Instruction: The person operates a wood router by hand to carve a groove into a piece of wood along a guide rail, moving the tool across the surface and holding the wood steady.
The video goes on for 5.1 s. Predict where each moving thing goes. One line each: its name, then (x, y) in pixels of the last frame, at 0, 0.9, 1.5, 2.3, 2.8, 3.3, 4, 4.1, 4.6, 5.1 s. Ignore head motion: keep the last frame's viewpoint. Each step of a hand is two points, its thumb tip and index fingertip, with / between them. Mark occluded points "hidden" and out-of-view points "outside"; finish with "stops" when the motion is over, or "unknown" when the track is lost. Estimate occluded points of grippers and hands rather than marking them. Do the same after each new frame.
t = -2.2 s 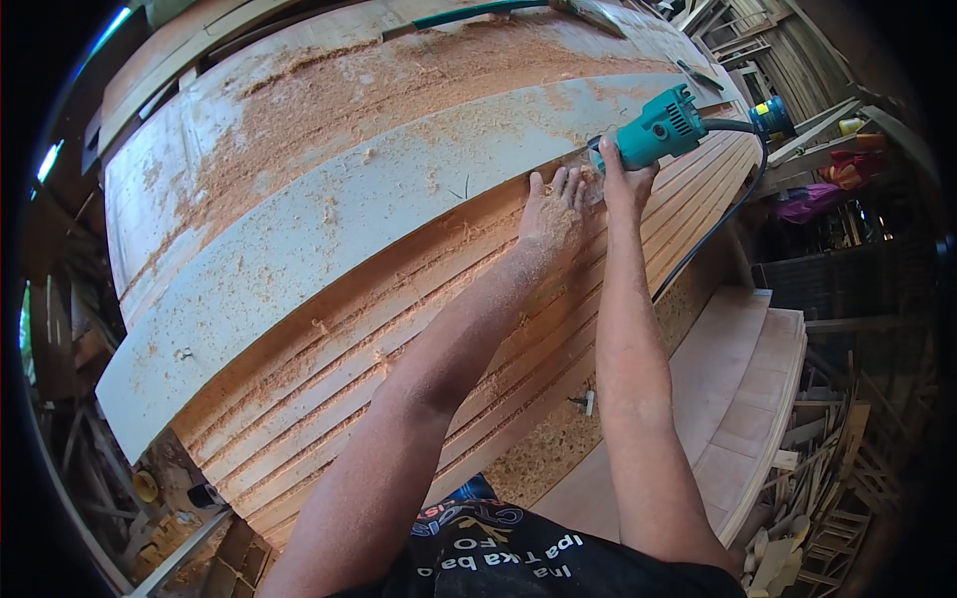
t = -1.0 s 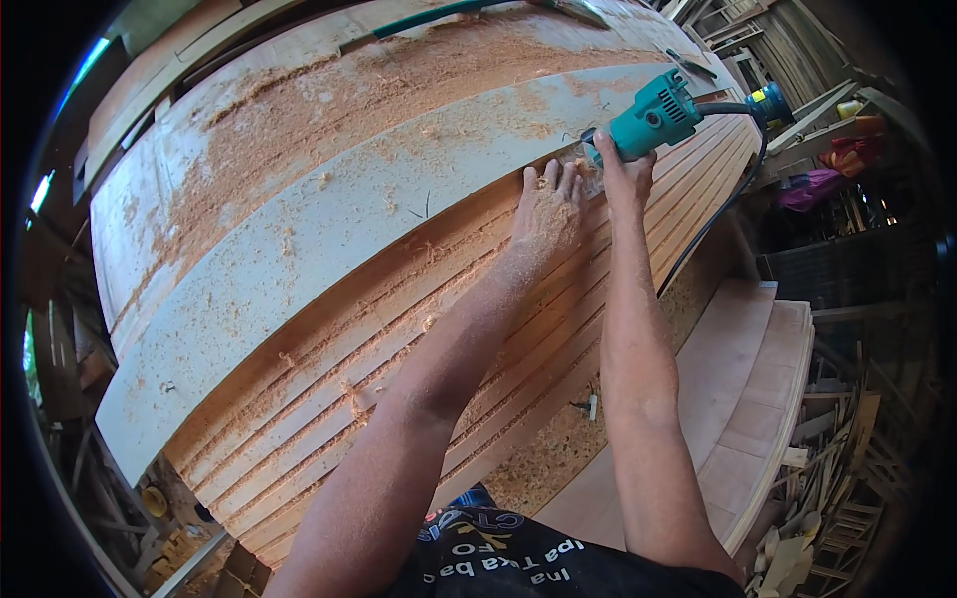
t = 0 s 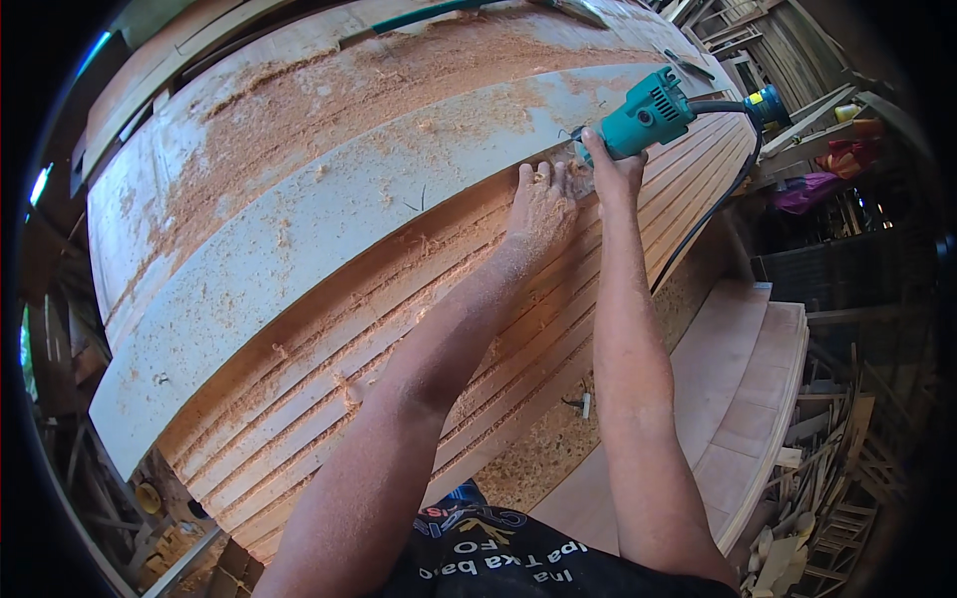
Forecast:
teal corded wood router: (641, 118) (655, 115) (660, 113) (665, 107) (670, 106) (670, 102) (656, 103) (656, 103) (668, 104) (675, 106)
left hand: (565, 200)/(563, 167) (577, 189)/(579, 160) (587, 187)/(589, 156) (600, 178)/(603, 148) (608, 171)/(610, 146) (608, 169)/(610, 140) (602, 170)/(600, 146) (603, 168)/(601, 144) (607, 171)/(610, 144) (614, 172)/(617, 144)
right hand: (586, 129)/(624, 137) (601, 124)/(636, 128) (611, 121)/(633, 124) (621, 114)/(650, 121) (629, 113)/(646, 115) (630, 109)/(657, 119) (623, 113)/(652, 124) (621, 113)/(650, 123) (629, 116)/(654, 118) (635, 112)/(659, 118)

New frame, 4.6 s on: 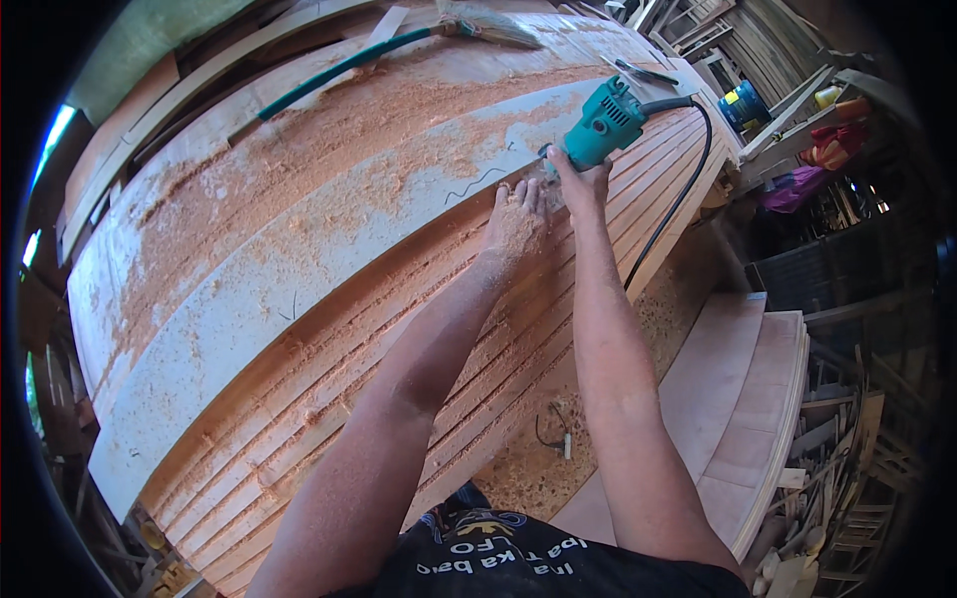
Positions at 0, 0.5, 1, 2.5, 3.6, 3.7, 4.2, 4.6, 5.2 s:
teal corded wood router: (601, 127) (609, 129) (619, 126) (630, 120) (618, 117) (617, 116) (615, 112) (629, 112) (640, 117)
left hand: (536, 219)/(537, 187) (544, 218)/(545, 186) (555, 211)/(554, 179) (573, 199)/(571, 167) (573, 192)/(575, 161) (571, 194)/(572, 161) (582, 191)/(581, 158) (575, 187)/(579, 159) (590, 190)/(588, 157)
right hand: (553, 151)/(588, 147) (558, 146)/(595, 146) (568, 142)/(603, 142) (586, 133)/(615, 134) (587, 129)/(619, 135) (582, 130)/(618, 135) (588, 129)/(623, 132) (594, 127)/(623, 134) (603, 127)/(627, 132)

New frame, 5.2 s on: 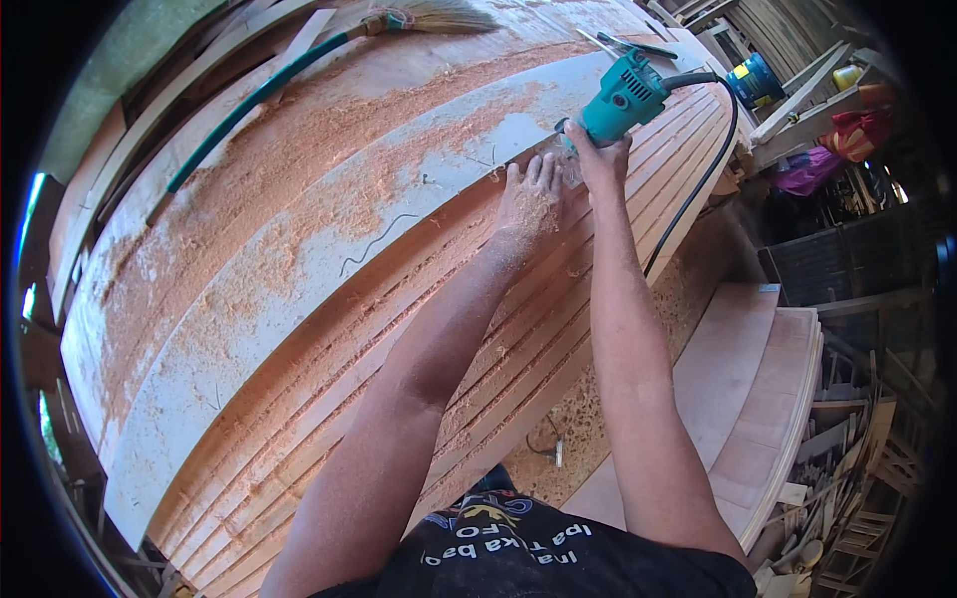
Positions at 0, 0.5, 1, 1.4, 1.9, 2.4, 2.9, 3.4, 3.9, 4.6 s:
teal corded wood router: (619, 103) (622, 98) (629, 95) (634, 94) (643, 92) (636, 90) (633, 91) (617, 96) (601, 101) (612, 98)
left hand: (557, 199)/(553, 158) (557, 188)/(560, 154) (569, 185)/(566, 148) (576, 181)/(573, 143) (585, 175)/(582, 140) (539, 221)/(535, 179) (465, 296)/(454, 240) (469, 292)/(456, 237) (551, 215)/(542, 170) (558, 191)/(556, 153)
right hand: (568, 121)/(606, 121) (572, 117)/(612, 117) (580, 112)/(616, 116) (588, 109)/(620, 112) (598, 106)/(629, 108) (592, 106)/(621, 110) (591, 108)/(627, 114) (573, 118)/(614, 123) (556, 121)/(604, 123) (570, 117)/(612, 121)

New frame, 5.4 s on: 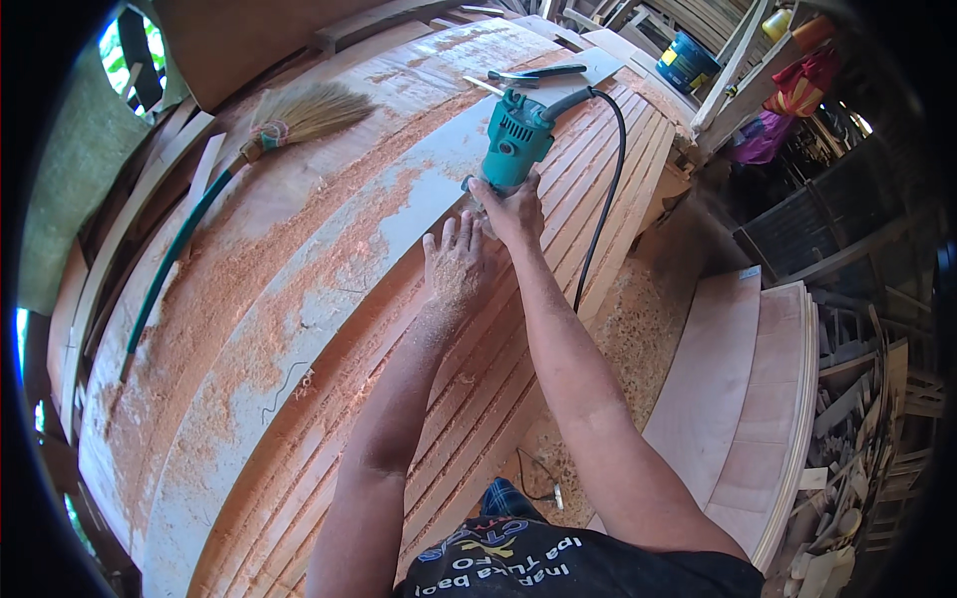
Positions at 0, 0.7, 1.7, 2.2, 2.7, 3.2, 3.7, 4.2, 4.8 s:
teal corded wood router: (514, 145) (520, 137) (536, 127) (548, 122) (553, 118) (561, 111) stops
left hand: (480, 254)/(474, 217) (491, 247)/(477, 208) (509, 233)/(494, 194) (519, 223)/(504, 187) (526, 219)/(510, 181) (534, 212)/(517, 174) (537, 205)/(523, 168) (532, 202)/(518, 169) (465, 288)/(456, 262)
right hand: (472, 181)/(523, 167) (478, 171)/(529, 160) (495, 158)/(540, 148) (506, 151)/(548, 143) (512, 147)/(552, 138) (519, 139)/(557, 134) (526, 134)/(561, 129) stops

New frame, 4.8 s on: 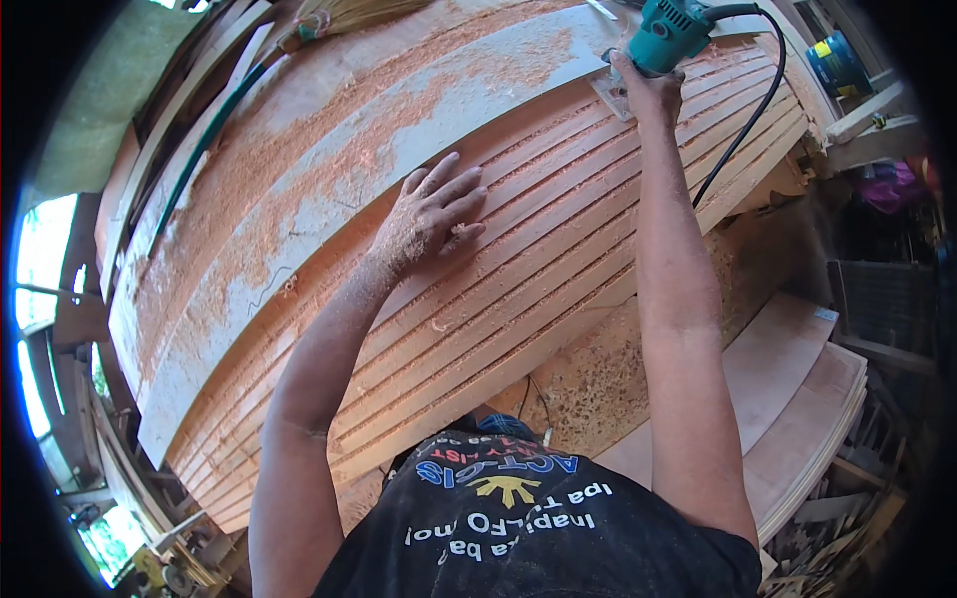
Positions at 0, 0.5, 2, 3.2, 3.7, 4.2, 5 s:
teal corded wood router: (665, 36) (661, 34) (645, 50) (661, 45) (674, 41) (680, 42) (692, 44)
left hand: (479, 223)/(478, 191) (469, 217)/(466, 182) (593, 129)/(590, 102) (600, 110)/(602, 95) (612, 104)/(609, 91) (618, 106)/(614, 90) (637, 110)/(626, 86)
right hand: (608, 54)/(660, 67) (604, 56)/(659, 64) (597, 67)/(645, 75) (613, 60)/(661, 70) (622, 55)/(676, 65) (627, 54)/(675, 65) (642, 55)/(681, 64)

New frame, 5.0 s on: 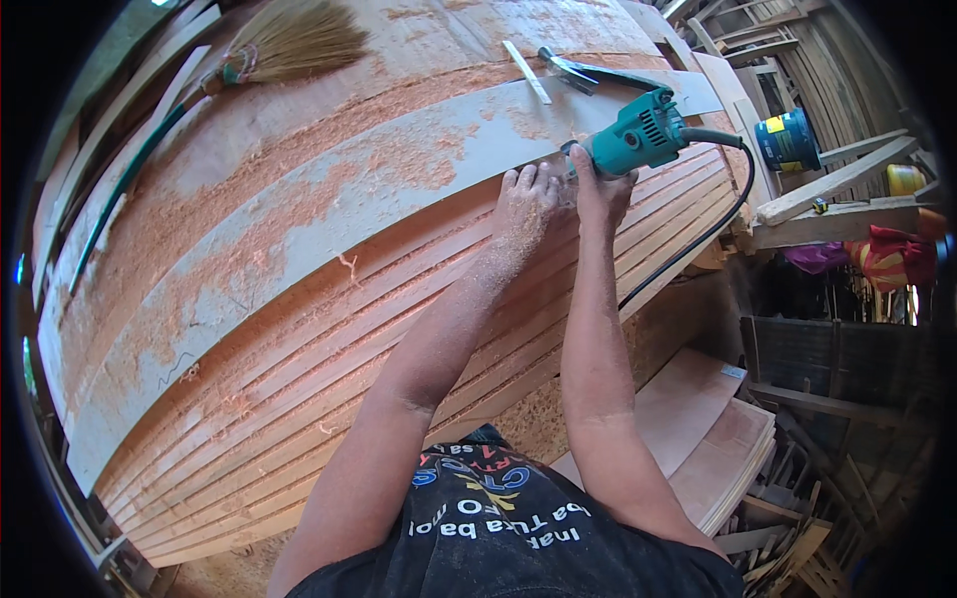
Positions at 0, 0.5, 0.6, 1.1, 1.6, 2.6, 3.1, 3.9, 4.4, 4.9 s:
teal corded wood router: (632, 138) (646, 135) (648, 134) (657, 130) (653, 129) (670, 129) (672, 128) (678, 124) stops
left hand: (554, 201)/(548, 175) (565, 193)/(563, 172) (566, 188)/(564, 167) (579, 189)/(573, 164) (579, 180)/(578, 160) (592, 172)/(594, 156) (598, 172)/(599, 154) (606, 165)/(606, 152) (609, 168)/(609, 150) (613, 172)/(611, 149)
right hand: (573, 147)/(614, 156) (590, 145)/(627, 153) (594, 139)/(628, 147) (600, 140)/(633, 148) (606, 135)/(642, 145) (621, 132)/(652, 140) (624, 132)/(655, 140) (632, 129)/(660, 137) stops

